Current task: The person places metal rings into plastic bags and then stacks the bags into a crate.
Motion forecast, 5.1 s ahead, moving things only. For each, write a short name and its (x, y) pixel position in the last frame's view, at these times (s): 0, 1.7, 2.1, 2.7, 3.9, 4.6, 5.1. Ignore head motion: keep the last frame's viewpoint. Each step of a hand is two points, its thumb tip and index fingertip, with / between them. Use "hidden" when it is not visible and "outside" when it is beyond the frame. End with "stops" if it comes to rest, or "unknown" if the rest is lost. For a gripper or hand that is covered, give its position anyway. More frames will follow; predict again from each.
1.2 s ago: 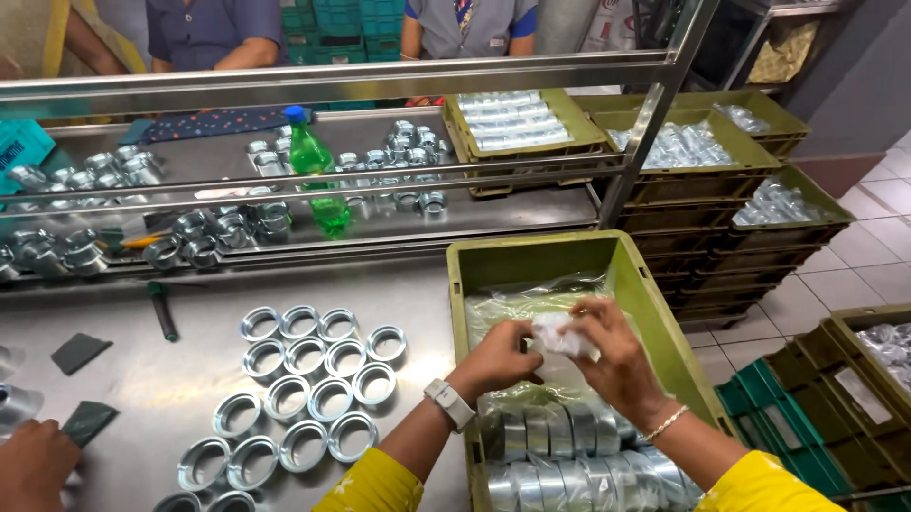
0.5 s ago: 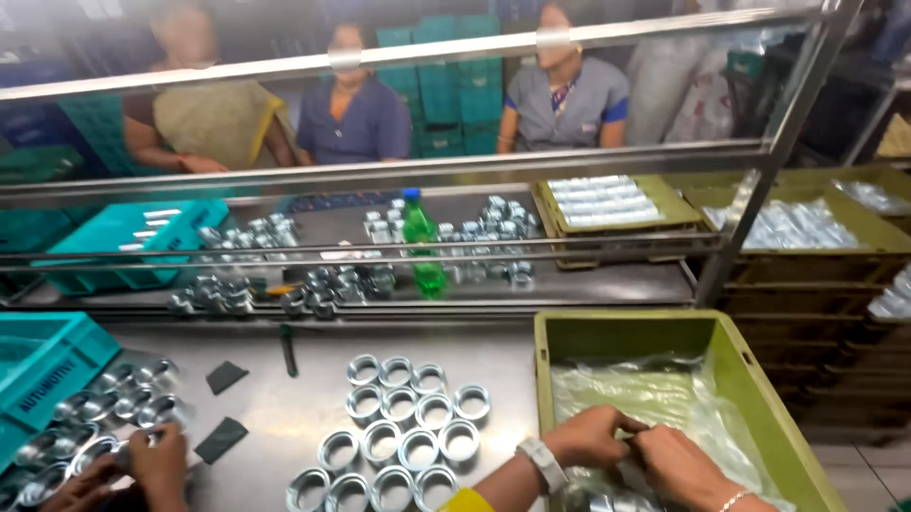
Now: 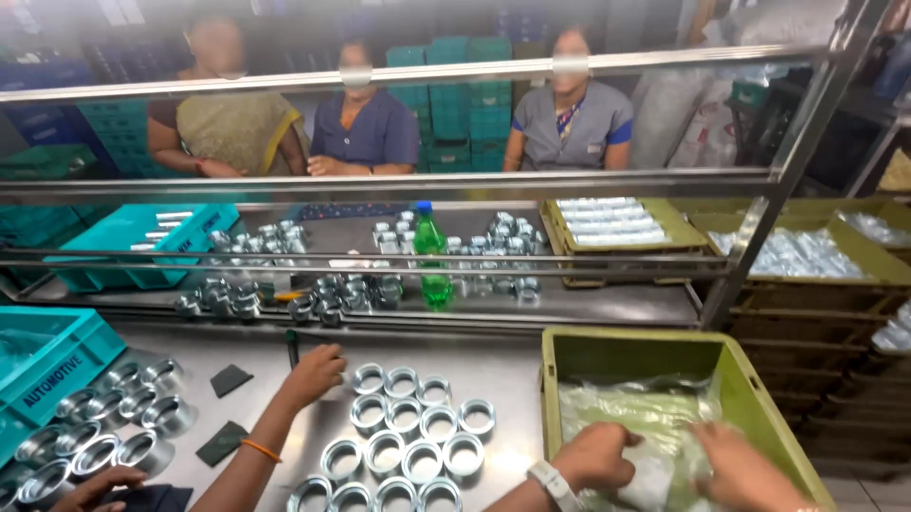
bunch of clear plastic bags: hidden hidden hidden hidden hidden (590, 434) (590, 401)
shiny metal ring: hidden hidden hidden hidden hidden (590, 434) (590, 403)
left hand: (622, 462)/(637, 434) (663, 459)/(683, 445) (470, 371)/(489, 347) (410, 376)/(425, 351) (594, 435)/(612, 405) (598, 431)/(597, 398) (587, 405)/(581, 391)

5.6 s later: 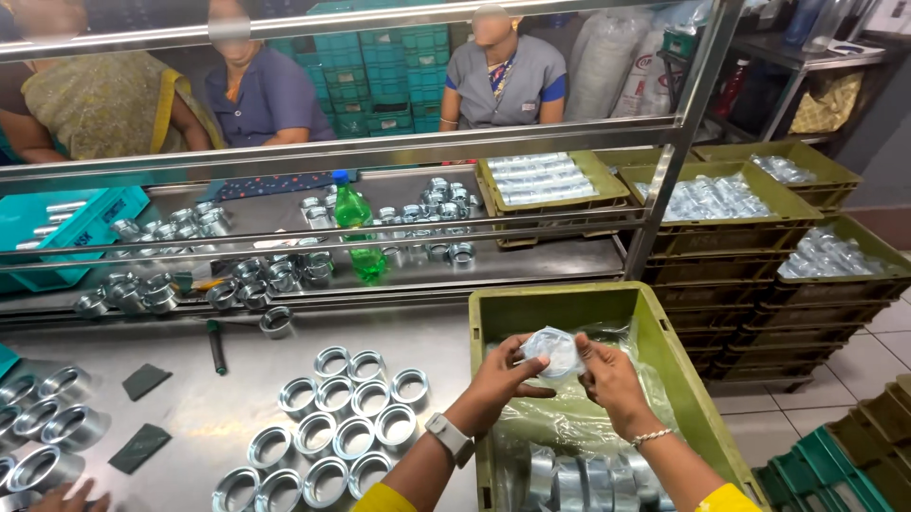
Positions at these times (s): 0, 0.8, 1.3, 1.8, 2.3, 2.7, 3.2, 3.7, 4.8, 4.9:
bunch of clear plastic bags: (551, 351) (527, 353) (529, 357) (550, 363) (540, 362) (563, 427) (546, 464) (555, 377) (545, 374) (545, 375)
shiny metal ring: (551, 353) (528, 356) (536, 359) (545, 376) (429, 380) (233, 417) (222, 439) (194, 432) (194, 432) hidden
left hand: (541, 356)/(542, 340) (521, 351)/(535, 344) (525, 350)/(537, 342) (538, 370)/(541, 363) (438, 389)/(437, 351) (194, 432)/(174, 431) (79, 464)/(101, 431) (561, 381)/(544, 354) (535, 336)/(546, 347) (552, 350)/(552, 351)
right hand: (579, 340)/(574, 370) (552, 363)/(545, 370) (567, 367)/(569, 379) (578, 369)/(590, 381) (575, 364)/(592, 371) (548, 422)/(538, 404) (548, 494)/(533, 460) (545, 375)/(542, 367) (546, 388)/(552, 380) (544, 386)/(548, 376)

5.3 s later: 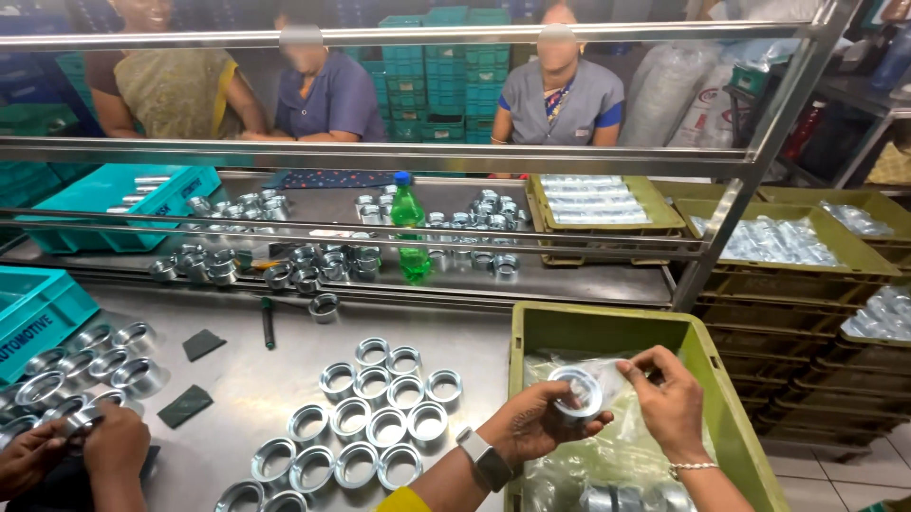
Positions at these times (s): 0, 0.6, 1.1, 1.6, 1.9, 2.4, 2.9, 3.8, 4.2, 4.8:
bunch of clear plastic bags: (604, 381) (660, 467) (629, 460) (600, 454) (641, 448) (632, 445) (636, 399) (660, 483) (647, 507) (646, 493)
shiny metal ring: (575, 393) (292, 369) (293, 405) stops
shiny metal ring: hidden hidden hidden (581, 427) (616, 391) (591, 394) (586, 394) (333, 436) (243, 451) (243, 451)
left hand: (576, 398)/(590, 384) (322, 370)/(292, 350) (331, 380)/(317, 360) (596, 414)/(577, 386) (601, 394)/(588, 387) (569, 364)/(591, 377) (578, 387)/(589, 374) (270, 430)/(246, 418) (357, 375)/(336, 341) (583, 384)/(583, 403)
right hand: (619, 365)/(628, 369) (625, 414)/(623, 407) outside/(579, 502) (575, 453)/(565, 427) (628, 361)/(606, 389) (608, 379)/(598, 390) (636, 367)/(648, 393) (606, 410)/(633, 445) outside/(608, 479) (611, 450)/(601, 441)

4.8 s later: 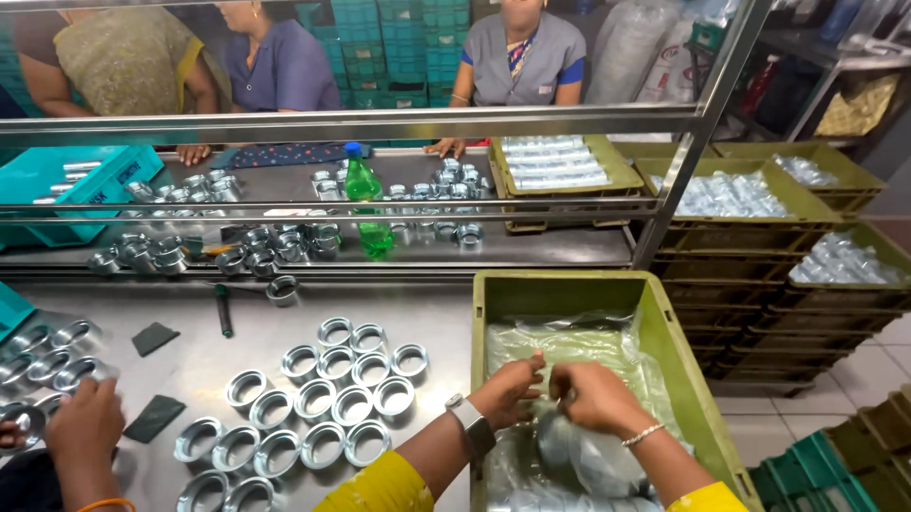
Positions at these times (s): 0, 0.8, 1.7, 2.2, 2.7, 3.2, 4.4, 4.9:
bunch of clear plastic bags: (598, 448) (582, 400) (637, 354) (654, 393) (630, 459) hidden (634, 384) (646, 361)
shiny metal ring: hidden (549, 376) (400, 321) (198, 400) (211, 397) stops
shiny metal ring: hidden hidden hidden hidden hidden hidden (588, 397) (373, 326)
left hand: (539, 352)/(541, 369) (536, 338)/(556, 354) (404, 315)/(413, 317) (215, 402)/(201, 406) (329, 345)/(328, 330) (571, 387)/(577, 404) (596, 413)/(575, 388) (393, 336)/(372, 312)
right hand: (565, 411)/(556, 403) (559, 346)/(566, 343) (661, 317)/(659, 322) (646, 338)/(652, 347) (600, 475)/(619, 444) (580, 446)/(581, 439) (628, 315)/(619, 336) (662, 326)/(671, 337)

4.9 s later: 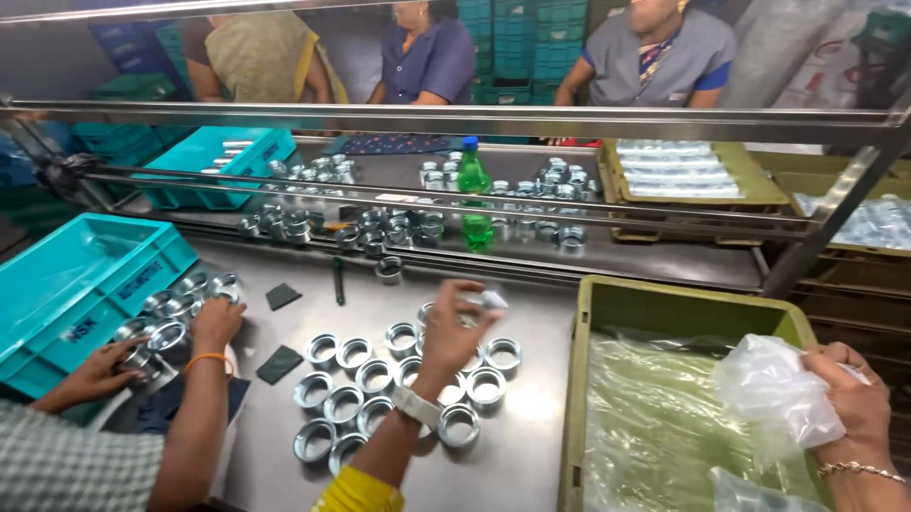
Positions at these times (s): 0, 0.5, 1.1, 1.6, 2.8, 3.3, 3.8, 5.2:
bunch of clear plastic bags: (776, 395) (771, 393) (755, 423) (737, 457) (762, 372) (735, 426) hidden (727, 450)
shiny metal ring: (484, 304) (369, 324) (379, 324) stops
shiny metal ring: hidden hidden hidden (668, 390) (620, 377) (412, 308) stops
left hand: (498, 318)/(480, 291) (379, 328)/(379, 316) (586, 328)/(594, 315) (658, 367)/(676, 375) (606, 356)/(591, 352) (411, 315)/(416, 292) (471, 296)/(467, 283) (630, 348)/(673, 366)
right hand: (804, 360)/(815, 374) (750, 394)/(769, 386) (694, 451)/(696, 431) (695, 385)/(702, 389) (815, 374)/(811, 373) (744, 384)/(753, 395) outside (686, 391)/(695, 405)

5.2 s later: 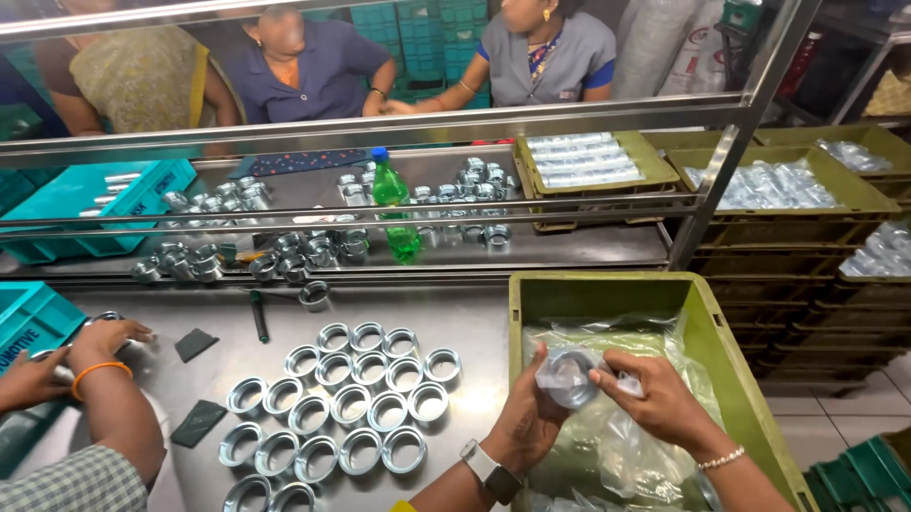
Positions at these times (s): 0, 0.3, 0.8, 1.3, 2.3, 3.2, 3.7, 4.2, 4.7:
bunch of clear plastic bags: (635, 424) (606, 431) (641, 406) (665, 389) hidden (656, 425) (618, 393) (608, 385) (624, 388)
shiny metal ring: (569, 377) (570, 388) (414, 337) (307, 371) (297, 366) stops
shiny metal ring: hidden hidden hidden hidden hidden (592, 368) (583, 377) (579, 388) (581, 390)
left hand: (537, 344)/(579, 353) (568, 365)/(575, 357) (439, 335)/(416, 310) (328, 371)/(301, 349) (615, 388)/(627, 395) (568, 353)/(584, 352) (605, 401)/(587, 386) (571, 362)/(556, 373) (577, 374)/(563, 366)
right hand: (593, 375)/(604, 386) (570, 387)/(579, 393) unknown

